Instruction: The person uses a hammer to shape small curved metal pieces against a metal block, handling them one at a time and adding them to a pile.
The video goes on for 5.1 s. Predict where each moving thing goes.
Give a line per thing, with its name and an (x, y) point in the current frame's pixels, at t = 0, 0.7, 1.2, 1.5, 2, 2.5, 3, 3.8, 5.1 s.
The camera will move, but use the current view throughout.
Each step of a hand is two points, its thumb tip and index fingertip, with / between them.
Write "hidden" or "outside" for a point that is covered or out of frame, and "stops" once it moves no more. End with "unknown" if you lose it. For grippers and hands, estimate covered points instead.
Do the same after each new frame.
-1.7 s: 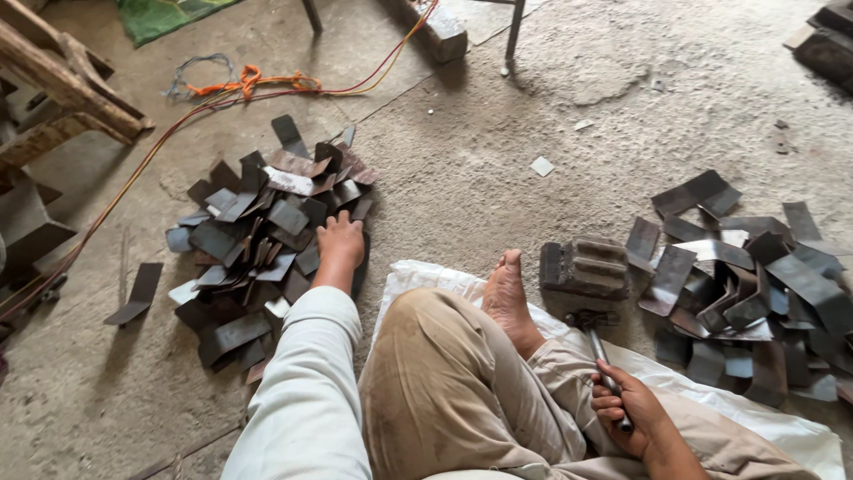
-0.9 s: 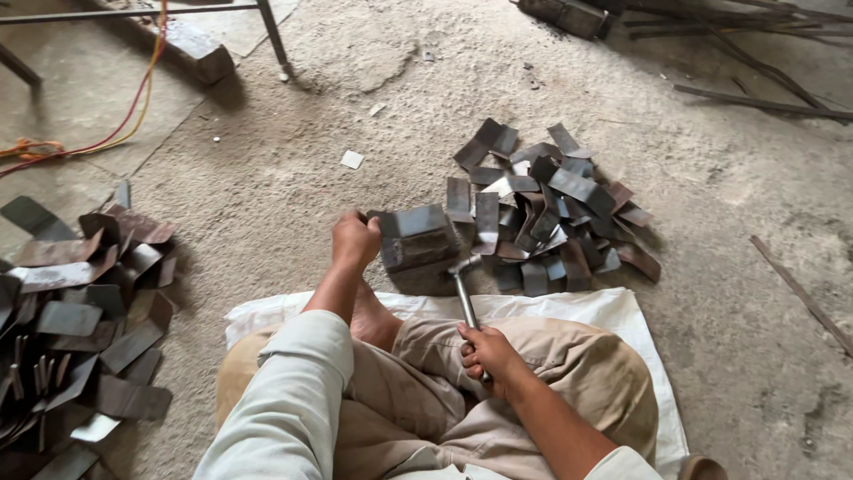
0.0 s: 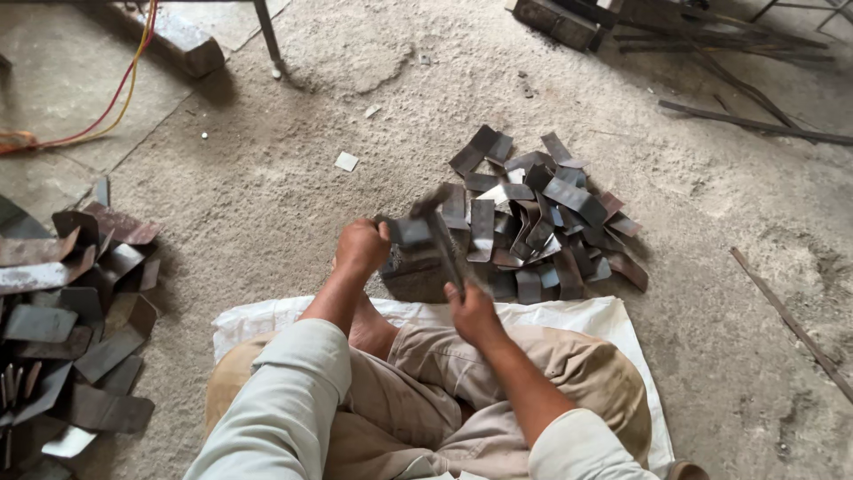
hammer: (445, 247) (466, 229) (482, 245) (512, 207) (468, 234) (446, 321) (449, 332) stops
bent dark gray metal strip: hidden hidden hidden hidden hidden hidden hidden (132, 338) (475, 275)
left hand: (386, 224)/(375, 234) (384, 225)/(375, 233) (384, 223)/(374, 230) (382, 220)/(372, 229) (377, 219)/(370, 229) (437, 282)/(442, 255) (196, 325)/(182, 319) (107, 342)/(102, 358) (456, 293)/(422, 290)
right hand: (447, 285)/(454, 283) (468, 276)/(472, 278) (485, 278)/(485, 272) (499, 256)/(501, 261) (471, 277)/(477, 287) (445, 343)/(452, 357) (454, 346)/(456, 356) (456, 336)/(459, 350) (440, 340)/(451, 351)

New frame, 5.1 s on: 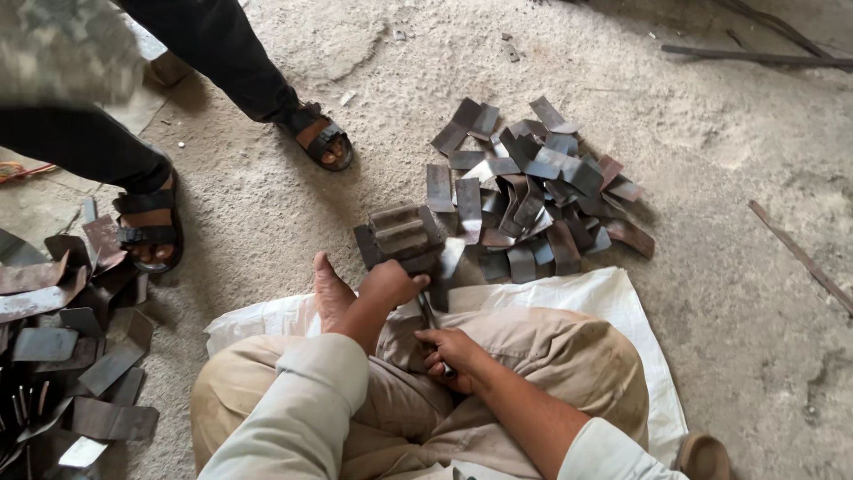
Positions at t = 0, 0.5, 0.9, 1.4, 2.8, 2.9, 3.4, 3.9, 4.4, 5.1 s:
hammer: (429, 317) (428, 345) (429, 325) (423, 316) (517, 233) (404, 256) (645, 247) (577, 159) (442, 199) (448, 207)
bent dark gray metal strip: (449, 260) (452, 265) (489, 230) (402, 225) (384, 229) (377, 229) (382, 225) stops
left hand: (429, 281)/(396, 281) (461, 280)/(436, 271) (468, 247)/(467, 244) (392, 246)/(388, 243) (352, 226)/(345, 233) stops
right hand: (417, 331)/(429, 341) (424, 335)/(425, 345) (423, 331)/(425, 339) (418, 330)/(428, 341) (443, 277)/(450, 266) (411, 280)/(423, 283) (502, 261)/(506, 251) (496, 235)/(499, 242) (449, 251)/(459, 257) (453, 257)/(461, 261)

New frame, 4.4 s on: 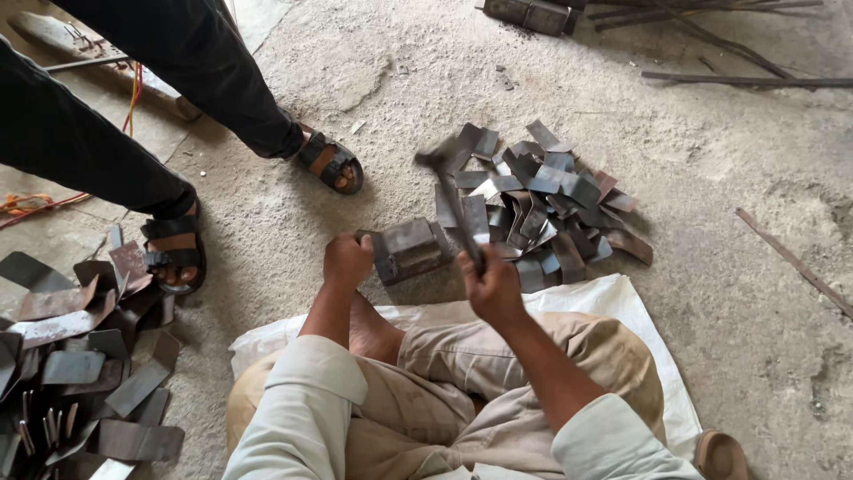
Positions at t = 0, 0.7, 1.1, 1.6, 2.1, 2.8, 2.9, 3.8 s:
hammer: (457, 213) (461, 222) (453, 246) (453, 330) (438, 322) (447, 315) (450, 309) (442, 327)
bent dark gray metal strip: (400, 237) (397, 241) (395, 244) (413, 213) hidden hidden hidden hidden
bent gray metal strip: hidden hidden hidden hidden hidden (132, 457) (138, 445) (184, 345)
left hand: (368, 239)/(363, 248) (366, 239)/(361, 247) (361, 239)/(358, 248) (383, 219)/(390, 230) (384, 290)/(377, 271) (107, 466)/(100, 476) (99, 468)/outside (194, 350)/(185, 351)
right hand: (466, 261)/(474, 267) (468, 268)/(475, 271) (462, 280)/(470, 281) (451, 345)/(459, 358) (439, 338)/(445, 352) (428, 301)/(427, 317) (430, 295)/(428, 312) (427, 309)/(432, 324)

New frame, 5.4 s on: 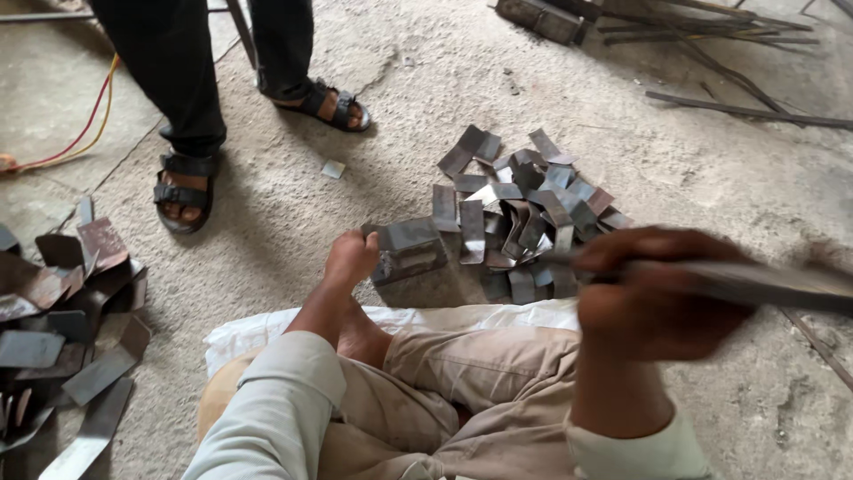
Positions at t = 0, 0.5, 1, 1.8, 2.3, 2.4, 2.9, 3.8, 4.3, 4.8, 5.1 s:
hammer: (746, 280) (444, 217) (428, 252) (443, 225) (456, 241) (439, 241) (489, 223) (473, 210) (464, 239) (452, 315) (444, 314)
bent gray metal strip: (403, 235) (405, 237) (395, 234) (400, 236) (398, 234) (391, 233) (396, 236) (395, 233) (393, 236) (382, 223) (382, 219)
left hand: (373, 234)/(364, 241) (372, 232)/(364, 240) (372, 232)/(366, 243) (367, 233)/(362, 245) (365, 233)/(360, 245) (364, 231)/(359, 243) (363, 233)/(356, 244) (361, 233)/(354, 246) (351, 233)/(353, 250) (347, 223)/(342, 245) (346, 222)/(341, 243)
right hand: (593, 258)/(612, 236) (446, 240)/(453, 227) (435, 260)/(438, 251) (439, 245)/(446, 239) (453, 248)/(456, 247) (440, 251)/(447, 243) (475, 246)/(476, 245) (471, 243)/(476, 228) (463, 259)/(465, 255) (443, 307)/(448, 318) (436, 311)/(443, 323)

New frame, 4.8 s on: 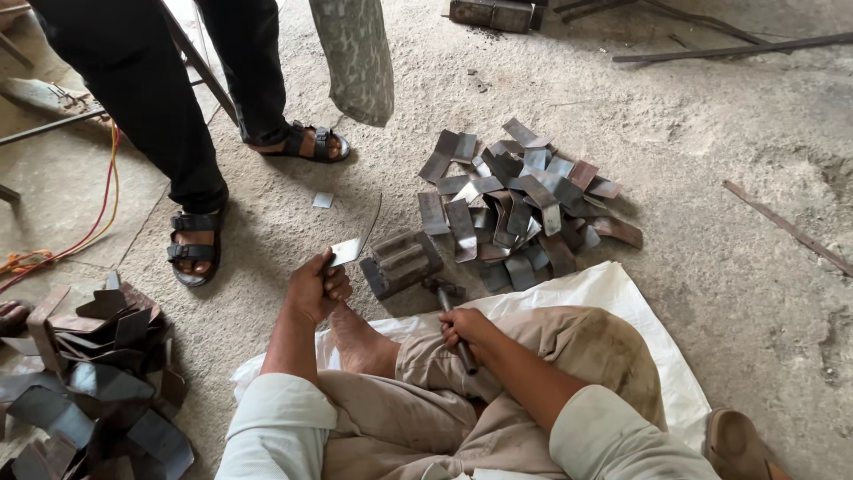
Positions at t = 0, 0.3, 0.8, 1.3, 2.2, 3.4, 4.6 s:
hammer: (450, 317) (442, 317) (434, 317) (444, 322) (444, 330) (588, 206) (428, 201)
bent gray metal strip: (360, 241) (359, 238) (455, 227) hidden hidden hidden hidden
left hand: (327, 248)/(325, 269) (326, 247)/(325, 267) (405, 258)/(411, 257) (330, 271)/(315, 258) (248, 319)/(233, 306) (359, 256)/(357, 269) (360, 252)/(357, 267)
right hand: (441, 312)/(447, 320) (434, 316)/(443, 326) (424, 318)/(432, 330) (430, 318)/(437, 328) (428, 327)/(439, 336) (514, 244)/(533, 221) (435, 235)/(441, 214)

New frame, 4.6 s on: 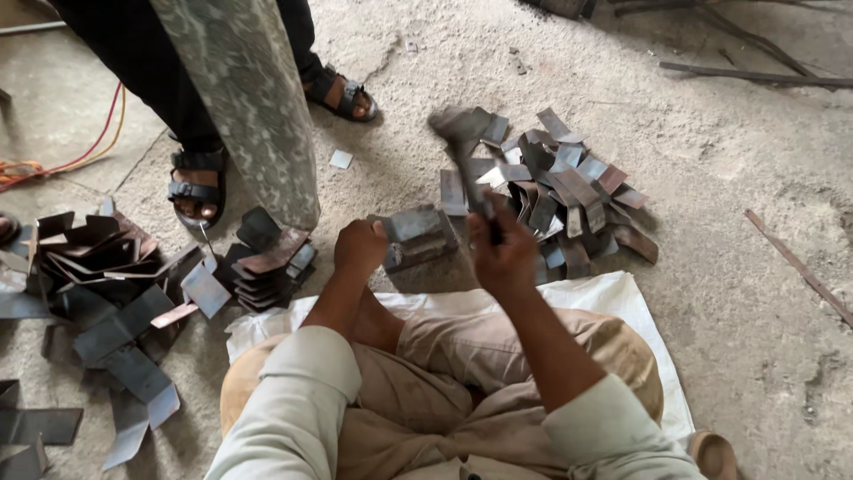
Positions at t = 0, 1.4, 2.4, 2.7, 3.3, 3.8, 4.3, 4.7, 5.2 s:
hammer: (475, 184) (477, 251) (461, 292) (461, 296) (461, 305) (492, 251) (447, 230) (472, 250) (457, 295)
bent bluish steel strip: (407, 224) (410, 229) (389, 238) (415, 249) (421, 246) (416, 237) (415, 237) (413, 231) (467, 192)
left hand: (381, 223)/(374, 237) (378, 224)/(371, 233) (373, 202)/(377, 218) (405, 211)/(409, 224) (416, 215)/(418, 208) (403, 208)/(403, 199) (400, 210)/(400, 202) (397, 202)/(389, 186) (443, 171)/(435, 146)
right hand: (476, 222)/(486, 201) (477, 268)/(477, 277) (447, 290)/(457, 299) (446, 293)/(456, 302) (453, 305)/(462, 316) (479, 272)/(481, 276) (453, 251)/(458, 227) (470, 283)/(470, 271) (451, 309)/(461, 316)

